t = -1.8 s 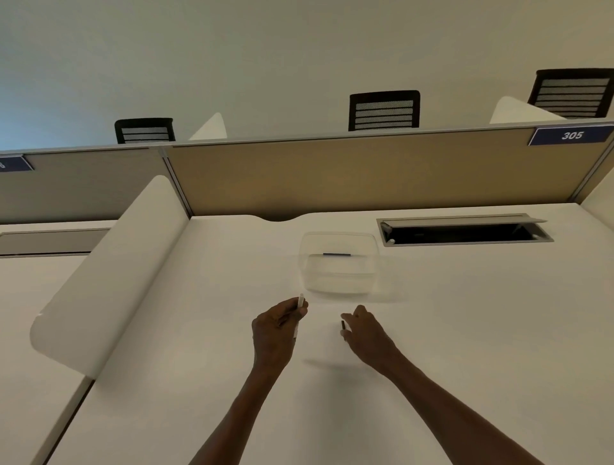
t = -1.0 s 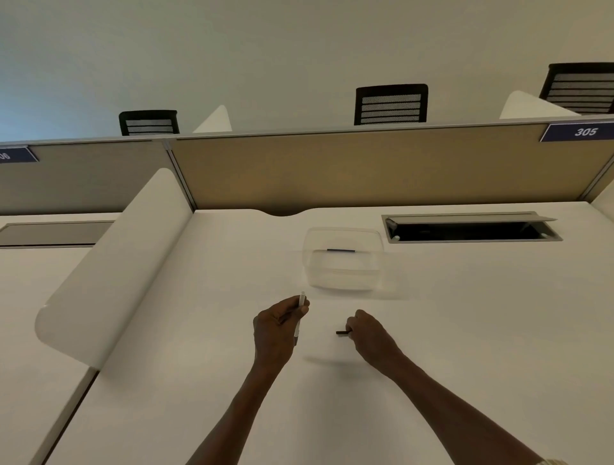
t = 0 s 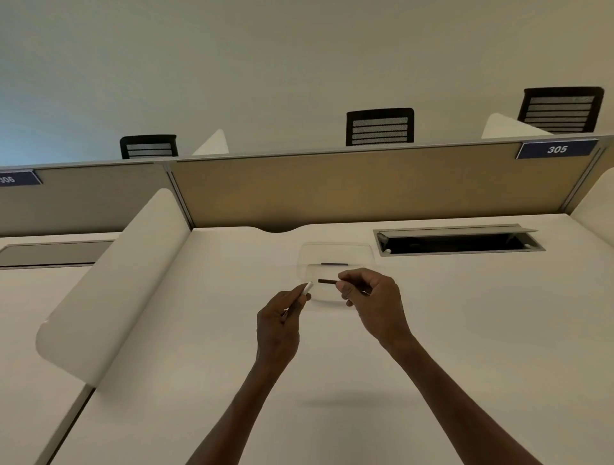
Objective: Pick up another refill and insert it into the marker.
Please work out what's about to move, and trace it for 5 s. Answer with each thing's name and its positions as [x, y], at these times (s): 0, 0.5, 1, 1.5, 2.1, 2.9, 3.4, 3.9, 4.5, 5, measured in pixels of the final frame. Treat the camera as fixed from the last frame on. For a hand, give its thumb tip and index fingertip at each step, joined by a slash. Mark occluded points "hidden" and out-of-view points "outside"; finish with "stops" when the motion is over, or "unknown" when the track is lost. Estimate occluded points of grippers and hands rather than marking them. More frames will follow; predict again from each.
white marker with black cap: [294, 305] [296, 307] [289, 312] [292, 315] [280, 309] [287, 303] [280, 296] [282, 292] stops
black marker refill: [334, 282] [333, 281] [335, 285] [333, 295] hidden hidden hidden hidden hidden hidden
left hand: [302, 299]/[306, 281] [306, 298]/[311, 281] [308, 301]/[317, 288] [319, 304]/[323, 293] [314, 308]/[322, 299] [306, 300]/[312, 298] [301, 297]/[304, 292] [301, 295]/[305, 288] [294, 295]/[301, 292] [296, 293]/[302, 288]
right hand: [341, 283]/[340, 277] [341, 281]/[338, 276] [343, 282]/[339, 276] [336, 295]/[328, 283] [333, 304]/[335, 316] [332, 312]/[338, 318] [317, 303]/[327, 315] [324, 292]/[324, 315] [313, 298]/[322, 321] [313, 308]/[327, 313]

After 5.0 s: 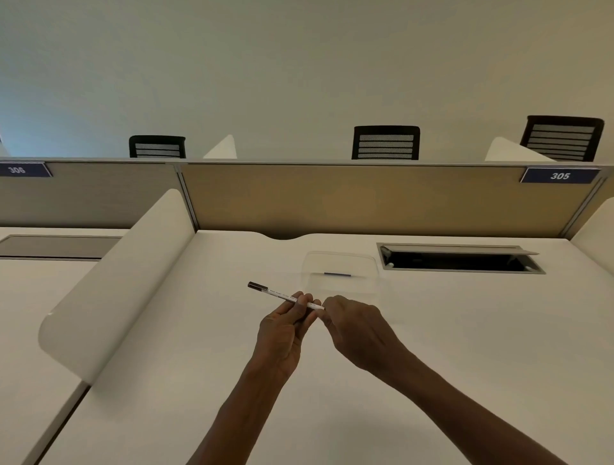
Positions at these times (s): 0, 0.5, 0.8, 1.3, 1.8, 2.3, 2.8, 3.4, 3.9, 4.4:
right hand: [320, 316]/[334, 322] [325, 308]/[323, 327] [321, 321]/[337, 327] [323, 309]/[321, 326] [313, 308]/[326, 324] [318, 300]/[323, 328] [319, 301]/[325, 330] [311, 307]/[321, 316] [324, 310]/[335, 320] [321, 299]/[330, 316]

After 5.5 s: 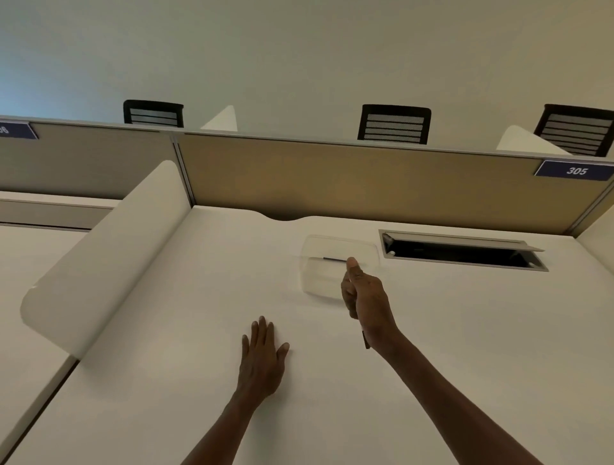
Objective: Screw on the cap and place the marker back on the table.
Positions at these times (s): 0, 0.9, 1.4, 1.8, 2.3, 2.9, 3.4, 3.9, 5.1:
white marker with black cap: [360, 309] [348, 307] [346, 310] [345, 310] [348, 312] [348, 317] [346, 308] [355, 297] [327, 328]
left hand: [283, 342]/[266, 320] [285, 346]/[266, 322] [286, 347]/[267, 321] [286, 347]/[267, 321] [286, 347]/[267, 322] [286, 346]/[267, 322] [287, 342]/[271, 322] [323, 320]/[332, 324] [323, 332]/[321, 322]
right hand: [348, 258]/[359, 295] [348, 269]/[355, 292] [339, 256]/[348, 295] [336, 266]/[339, 302] [341, 269]/[342, 300] [341, 275]/[345, 306] [346, 263]/[348, 293] [380, 259]/[363, 281] [336, 362]/[340, 373]

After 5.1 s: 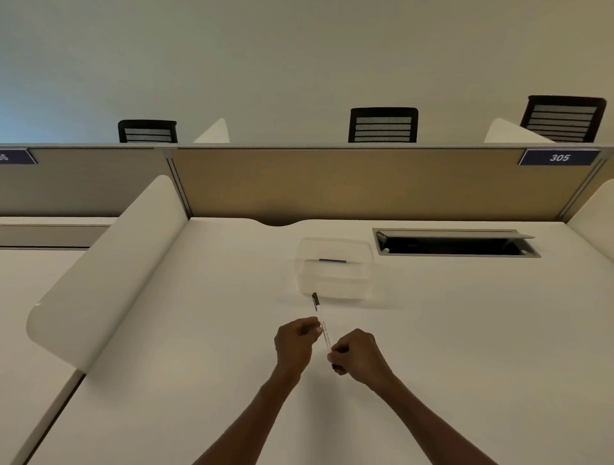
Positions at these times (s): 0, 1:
left hand: [320, 330]/[318, 320] [305, 355]/[292, 328]

